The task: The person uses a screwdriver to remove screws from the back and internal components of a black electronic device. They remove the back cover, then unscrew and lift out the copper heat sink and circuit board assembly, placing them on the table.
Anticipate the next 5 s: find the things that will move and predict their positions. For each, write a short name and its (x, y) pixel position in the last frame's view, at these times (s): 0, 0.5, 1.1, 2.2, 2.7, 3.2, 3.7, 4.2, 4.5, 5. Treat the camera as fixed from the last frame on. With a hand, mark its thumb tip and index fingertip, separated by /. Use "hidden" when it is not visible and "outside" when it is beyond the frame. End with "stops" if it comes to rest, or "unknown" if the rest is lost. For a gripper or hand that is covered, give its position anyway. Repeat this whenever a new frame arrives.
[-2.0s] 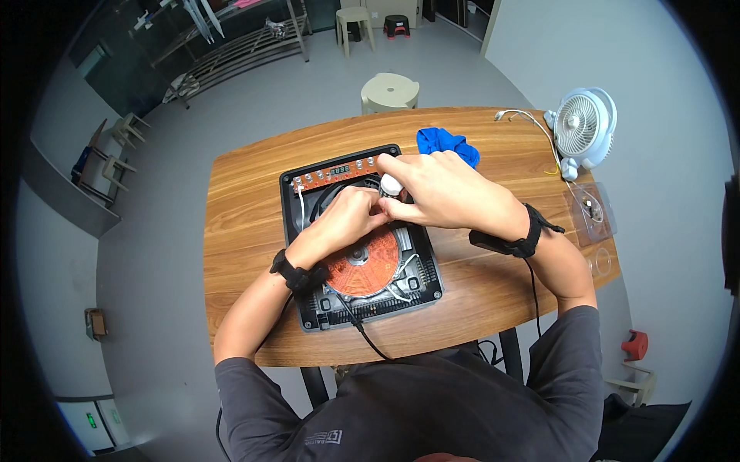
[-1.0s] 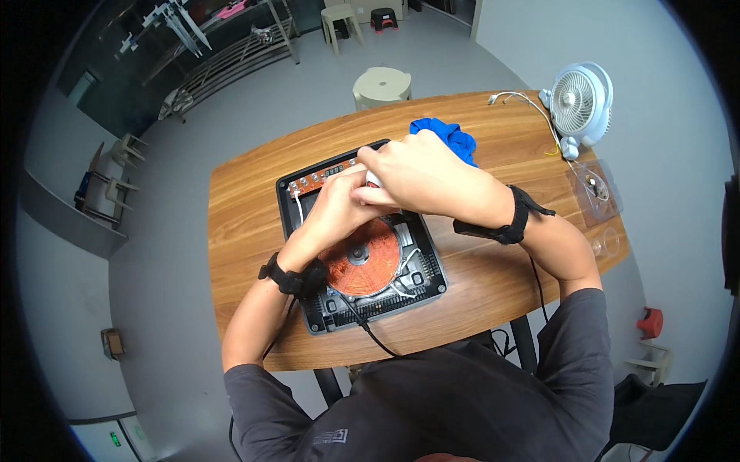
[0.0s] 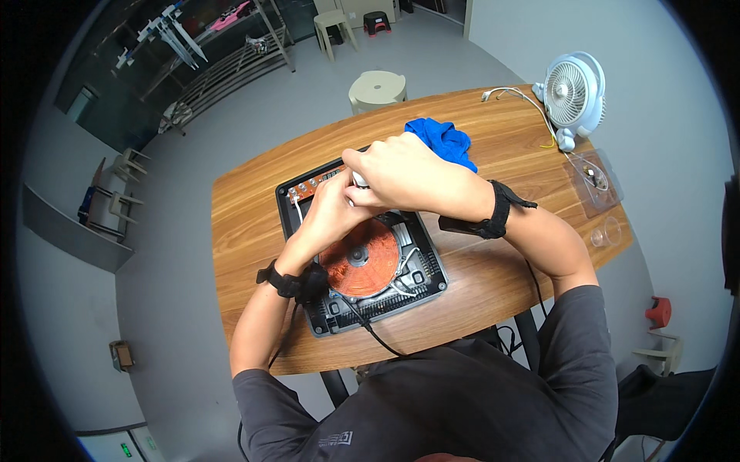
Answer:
red and black screwdriver with white cap: (361, 186) (358, 184) (364, 185) (363, 186) (363, 183) (364, 186) (365, 181) (365, 179) (365, 176) (383, 175)
left hand: (379, 202)/(370, 185) (380, 205)/(372, 189) (382, 206)/(373, 189) (383, 209)/(370, 201) (378, 207)/(365, 199) (380, 206)/(367, 197) (378, 206)/(363, 198) (376, 206)/(361, 199) (373, 212)/(364, 200) (383, 215)/(378, 213)
right hand: (352, 192)/(368, 168) (352, 196)/(367, 169) (359, 192)/(374, 171) (363, 195)/(364, 164) (367, 191)/(363, 157) (359, 198)/(360, 167) (356, 195)/(368, 159) (358, 190)/(358, 154) (355, 186)/(357, 151) (372, 183)/(381, 154)

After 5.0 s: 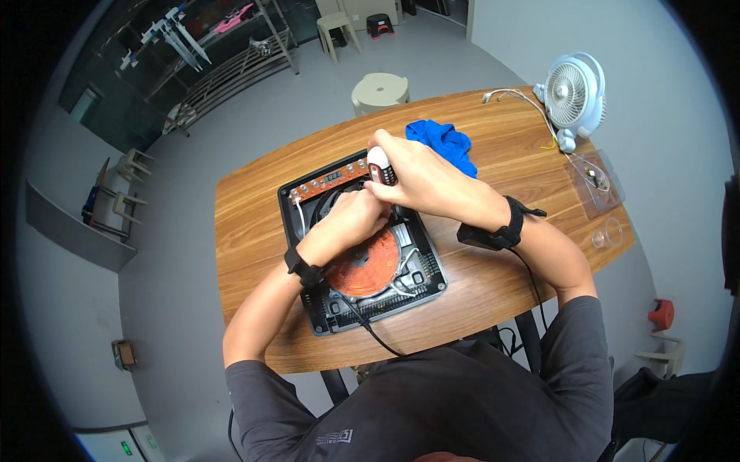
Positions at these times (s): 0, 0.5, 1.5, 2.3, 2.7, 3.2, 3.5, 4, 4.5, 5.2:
red and black screwdriver with white cap: (383, 176) (390, 176) (400, 177) (316, 231) (312, 240) (323, 265) (324, 279) (323, 287) (326, 290) (310, 288)
left hand: (384, 216)/(379, 213) (383, 218)/(382, 209) (355, 210)/(352, 208) (273, 311)/(273, 310) (263, 295)/(261, 294) (332, 282)/(327, 272) (337, 299)/(332, 282) (337, 298)/(325, 289) (341, 307)/(336, 279) (344, 294)/(331, 284)
right hand: (372, 183)/(380, 155) (378, 188)/(382, 154) (388, 184)/(394, 154) (309, 246)/(297, 212) (305, 254)/(295, 221) (320, 281)/(311, 249) (322, 297)/(309, 267) (325, 305)/(308, 277) (328, 310)/(312, 281) (306, 299)/(321, 269)

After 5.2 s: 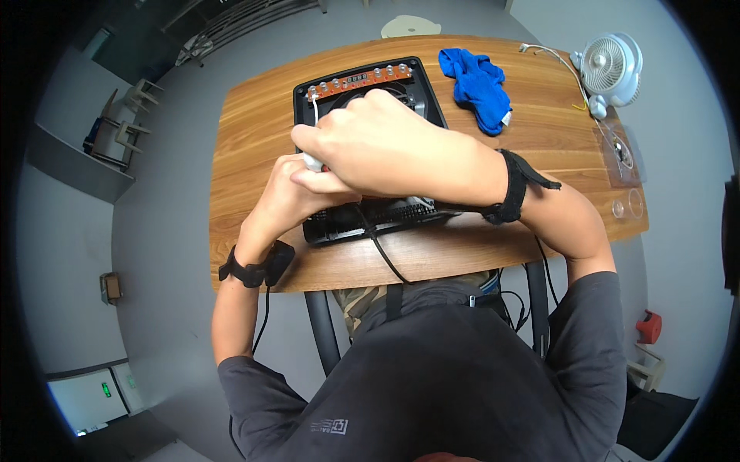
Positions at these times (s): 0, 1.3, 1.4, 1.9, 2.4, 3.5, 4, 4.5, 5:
left hand: (351, 193)/(338, 180) (345, 185)/(337, 173) (344, 179)/(336, 164) (343, 183)/(338, 165) (355, 181)/(344, 163) (345, 175)/(337, 164) (342, 174)/(331, 163) (346, 185)/(341, 175) (354, 186)/(349, 170)
right hand: (306, 178)/(332, 146) (305, 172)/(323, 148) (304, 169)/(316, 144) (306, 172)/(312, 141) (319, 173)/(317, 134) (321, 167)/(316, 131) (319, 170)/(322, 129) (319, 177)/(322, 135) (317, 170)/(324, 137)

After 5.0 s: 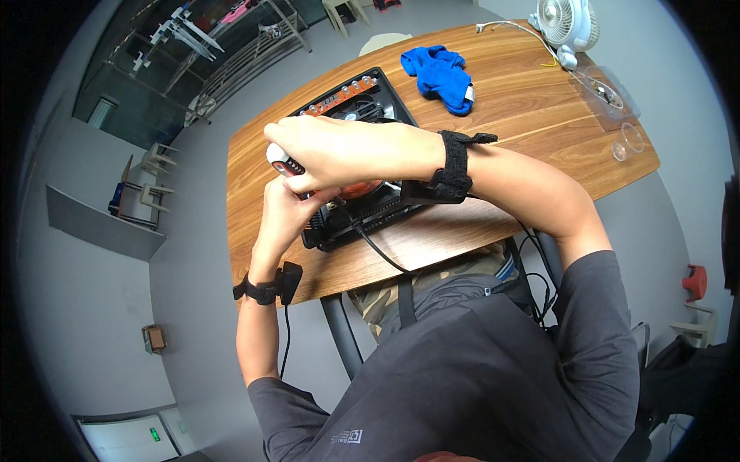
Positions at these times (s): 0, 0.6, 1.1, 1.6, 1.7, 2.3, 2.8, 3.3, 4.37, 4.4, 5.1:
red and black screwdriver with white cap: (290, 166) (292, 166) (295, 163) (287, 161) (285, 162) (226, 152) (205, 152) (247, 126) (423, 131) (423, 130) (384, 127)
round copper coil: (361, 186) (361, 186) (361, 186) (361, 186) (361, 186) (361, 186) (361, 186) (361, 186) (361, 186) (361, 186) (348, 161)
small metal screw: hidden hidden hidden hidden hidden (306, 192) (274, 233) (276, 235) hidden hidden hidden
left hand: (333, 190)/(328, 178) (323, 184)/(310, 174) (338, 201)/(336, 187) (336, 194)/(334, 180) (336, 198)/(336, 183) (302, 198)/(301, 185) (271, 236)/(270, 230) (271, 235)/(270, 230) (312, 175)/(308, 172) (316, 174)/(312, 171) (325, 175)/(317, 169)
right hand: (288, 178)/(289, 151) (293, 183)/(289, 154) (302, 178)/(289, 149) (297, 174)/(283, 148) (294, 173)/(280, 145) (272, 139)/(256, 99) (324, 92)/(322, 59) (348, 76)/(349, 43) (424, 118)/(433, 94) (425, 119)/(433, 95) (392, 128)/(403, 122)

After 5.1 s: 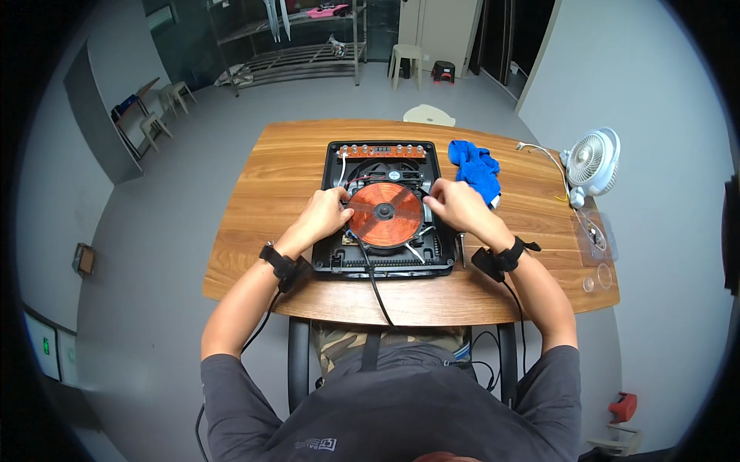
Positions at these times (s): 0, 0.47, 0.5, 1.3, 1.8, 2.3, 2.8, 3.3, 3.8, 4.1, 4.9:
red and black screwdriver with white cap: (461, 234) (461, 234) (461, 234) (461, 234) (461, 234) (461, 234) (461, 234) (457, 218) (445, 186) (193, 199) (280, 178)
round copper coil: (384, 211) (383, 212) (384, 212) (401, 177) stops
left hand: (350, 211)/(345, 201) (349, 208)/(344, 200) (348, 208)/(344, 200) (369, 171)/(358, 169) (364, 173)/(359, 170) (365, 176)/(362, 174) (355, 182)/(353, 180) (336, 221)/(337, 216) (342, 216)/(343, 211) (357, 200)/(363, 183) (346, 204)/(347, 196)
right hand: (427, 201)/(436, 199) (412, 211)/(425, 204) (411, 211)/(425, 204) (430, 168)/(436, 175) (429, 172)/(435, 177) (431, 174)/(434, 174) (459, 180)/(469, 177) (445, 202)/(457, 196) (482, 156)/(496, 151) (394, 131)/(408, 117) (338, 178)/(349, 152)

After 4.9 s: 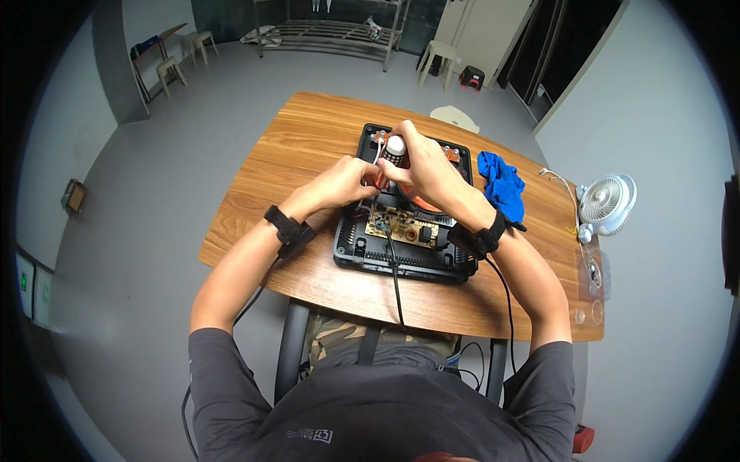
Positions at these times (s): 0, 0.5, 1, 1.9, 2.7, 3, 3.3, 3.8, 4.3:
left hand: (374, 192)/(376, 183) (377, 194)/(379, 185) (389, 186)/(385, 176) (368, 182)/(364, 175) (367, 181)/(365, 175) (376, 183)/(373, 175) (364, 180)/(363, 170) (367, 183)/(366, 175) (375, 183)/(370, 174)
right hand: (380, 164)/(396, 140) (384, 160)/(401, 144) (377, 153)/(392, 147) (364, 155)/(372, 146) (363, 160)/(369, 151) (361, 154)/(376, 154) (357, 156)/(362, 137) (357, 155)/(362, 143) (362, 162)/(360, 139)

